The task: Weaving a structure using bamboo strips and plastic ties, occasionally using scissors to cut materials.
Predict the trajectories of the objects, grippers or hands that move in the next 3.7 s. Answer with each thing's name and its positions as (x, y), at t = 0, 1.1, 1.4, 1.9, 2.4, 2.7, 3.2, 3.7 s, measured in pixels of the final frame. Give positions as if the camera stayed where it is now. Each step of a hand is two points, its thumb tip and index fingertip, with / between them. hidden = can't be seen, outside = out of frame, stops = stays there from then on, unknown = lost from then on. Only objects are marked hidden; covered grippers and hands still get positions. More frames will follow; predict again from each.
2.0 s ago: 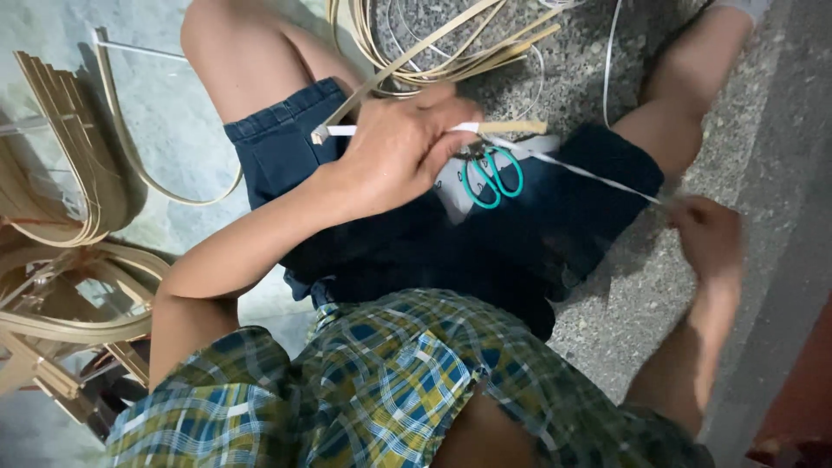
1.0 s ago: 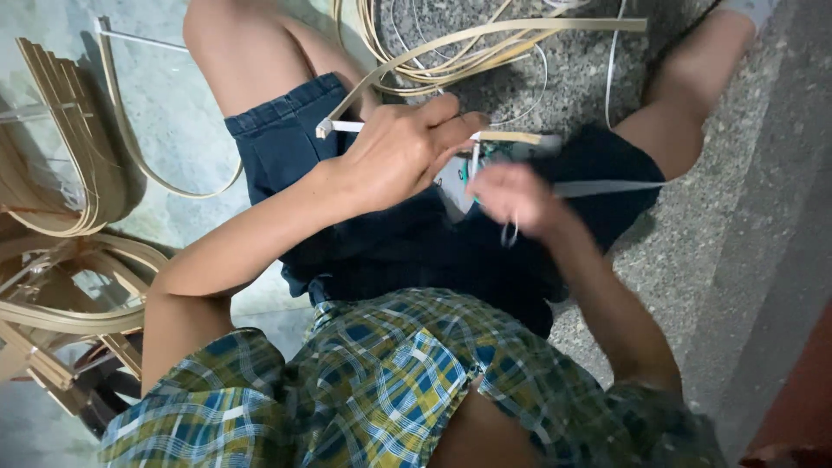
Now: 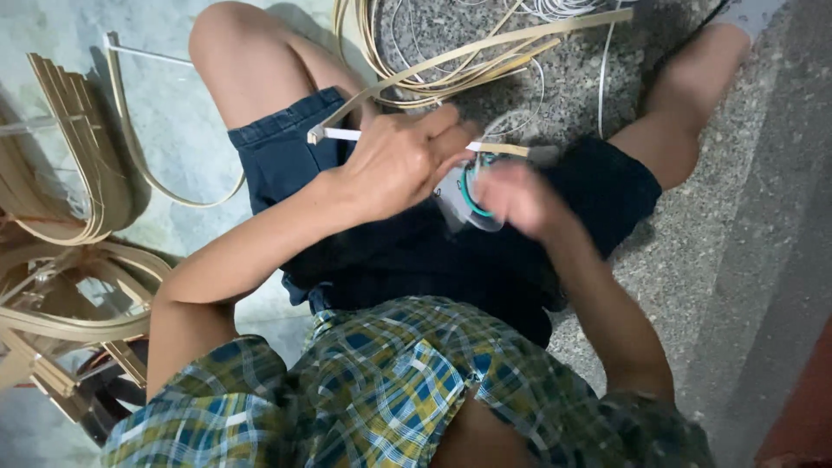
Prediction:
curved bamboo frame with white-wrapped crossbar: (380, 86) (361, 75) (379, 94) (361, 76) (376, 78) (364, 76) (352, 85) (331, 82)
white plastic tie: (484, 175) (523, 191) (515, 233) (545, 171) (496, 116) (476, 174) (477, 169) (467, 166)
left hand: (466, 155)/(470, 132) (451, 157)/(459, 141) (466, 163)/(476, 137) (477, 150)/(492, 133) (476, 166)/(467, 153) (441, 157)/(466, 129) (447, 160)/(462, 141) (440, 156)/(446, 144)
right hand: (500, 159)/(500, 171) (562, 181)/(545, 196) (517, 137)/(514, 149) (548, 175)/(553, 136) (512, 85)/(501, 112) (486, 206)/(477, 224) (493, 200)/(490, 217) (478, 183)/(468, 204)

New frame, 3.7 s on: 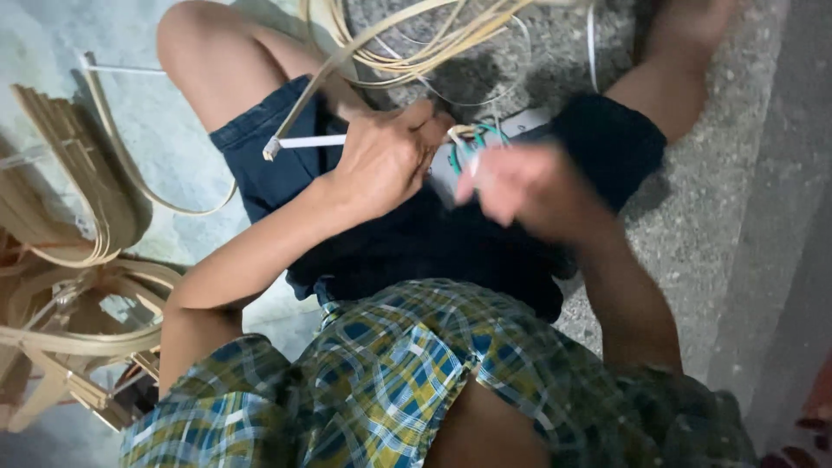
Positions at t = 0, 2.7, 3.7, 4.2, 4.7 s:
curved bamboo frame with white-wrapped crossbar: (325, 70) outside (355, 227) (299, 257) (285, 242)
white plastic tie: (468, 156) hidden (516, 158) (503, 213) (500, 184)
left hand: (439, 145)/(445, 134) outside (378, 52)/outside (404, 95)/(425, 66) (410, 112)/(463, 79)
right hand: (479, 174)/(470, 195) (441, 109)/(434, 74) (530, 110)/(525, 101) (495, 105)/(484, 100) (504, 87)/(503, 82)

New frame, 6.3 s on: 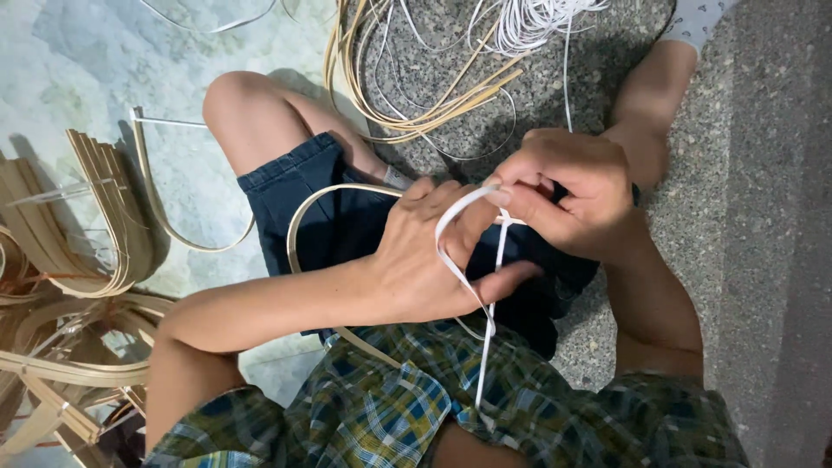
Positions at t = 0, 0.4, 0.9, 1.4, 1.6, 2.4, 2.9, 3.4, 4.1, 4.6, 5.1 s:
curved bamboo frame with white-wrapped crossbar: (293, 247) (295, 246) (300, 253) (285, 253) (288, 251) (286, 243) (284, 254) (338, 300) (304, 338) (296, 368) (305, 360)
white plastic tie: (442, 244) (445, 248) (451, 246) (457, 233) (504, 167) (523, 189) (510, 174) (532, 152) (501, 176) (523, 207) (529, 238)
left hand: (520, 281)/(499, 205) (503, 261)/(500, 202) (488, 256)/(502, 199) (473, 245)/(490, 218) (476, 242)/(499, 216) (460, 235)/(503, 206) (457, 228)/(498, 201) (476, 159)/(499, 144) (465, 153)/(489, 132) (477, 227)/(514, 211) (472, 202)/(500, 188)
right hand: (493, 188)/(499, 184) (494, 189)/(503, 183) (507, 192)/(516, 182) (502, 185)/(502, 182) (514, 184)/(523, 191) (503, 247)/(497, 247) (533, 156)/(526, 168) (512, 156)/(519, 130) (509, 213)/(495, 199) (508, 113)/(501, 153) (538, 147)/(539, 170)

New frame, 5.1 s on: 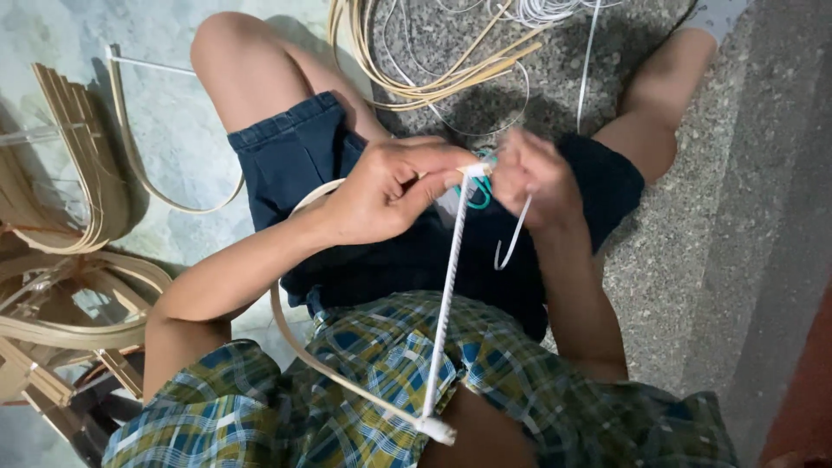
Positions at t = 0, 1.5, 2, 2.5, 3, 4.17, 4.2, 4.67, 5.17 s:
curved bamboo frame with white-wrapped crossbar: (293, 344) (469, 148) (351, 6) (300, 313) (293, 312) (358, 237) (333, 223) (315, 279) (305, 338)
white plastic tie: (517, 227) hidden (671, 182) (536, 135) (537, 128) (424, 97) (412, 90) (450, 123) (439, 175)
right hand: (519, 138)/(522, 159) (501, 150)/(501, 127) (678, 295)/(656, 275) (562, 164)/(559, 158) (541, 126)/(552, 124) (547, 92)/(548, 40) (538, 101)/(540, 60) (513, 162)/(516, 182) (455, 174)/(454, 164)

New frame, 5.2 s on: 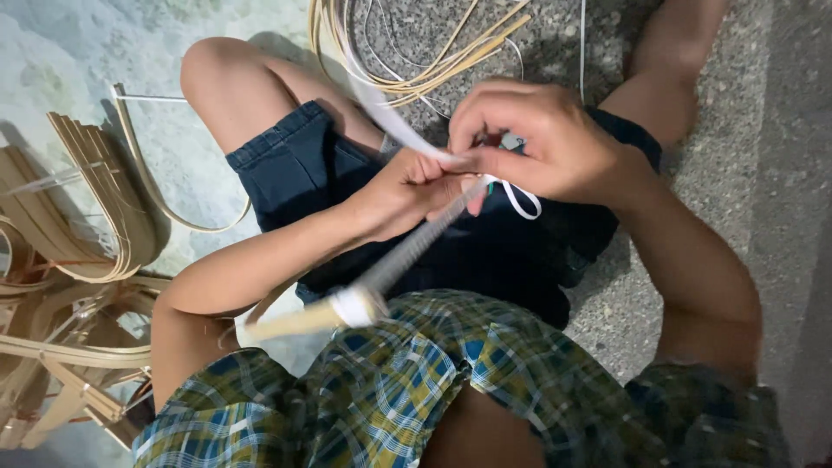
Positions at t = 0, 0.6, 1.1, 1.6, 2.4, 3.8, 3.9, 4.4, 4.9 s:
curved bamboo frame with white-wrapped crossbar: (306, 320) (306, 291) (428, 79) (406, 64) (363, 36) hidden hidden (131, 240) (131, 240)
white plastic tie: (449, 159) (458, 164) hidden hidden (427, 97) hidden hidden hidden hidden
teal-handled scissors: (494, 185) (494, 185) (494, 185) (447, 200) (470, 183) (563, 178) (582, 175) (567, 125) (534, 135)
left hand: (468, 184)/(494, 174) (461, 212)/(491, 193) (249, 42)/(250, 87) (239, 14)/(242, 40) (371, 116)/(367, 102) unknown
right hand: (465, 161)/(465, 150) (359, 70)/(362, 67) (499, 77)/(501, 85) (450, 204)/(456, 180) (480, 199)/(487, 172) (553, 168)/(557, 170) (575, 165)/(583, 165) (557, 138)/(571, 139) (518, 146)/(530, 127)

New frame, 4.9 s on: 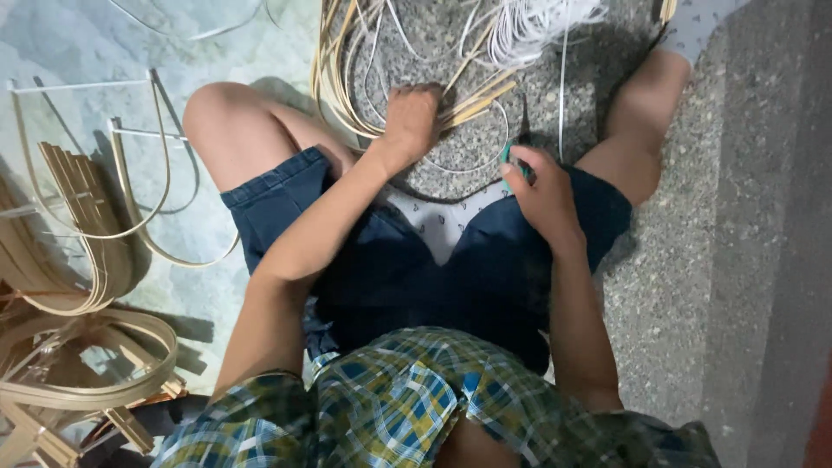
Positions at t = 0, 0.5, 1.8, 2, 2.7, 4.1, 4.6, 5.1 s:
teal-handled scissors: (520, 153) (528, 208) (528, 208) (528, 208) (528, 208) hidden hidden hidden
long curved bamboo strip: (377, 133) (256, 162) (221, 186) (133, 180) (165, 146) (320, 133) (326, 126) (327, 121)
left hand: (436, 116)/(437, 99) (405, 210)/(414, 189) (329, 255)/(338, 241) (323, 145)/(323, 127) (367, 131)/(367, 105) (447, 197)/(458, 169) (452, 201)/(456, 172) (451, 193)/(463, 173)
right hand: (506, 164)/(516, 147) (537, 130)/(519, 116) (506, 89)/(502, 68) (502, 71)/(497, 54) outside (488, 189)/(491, 174) (470, 184)/(481, 168) (474, 181)/(485, 167)

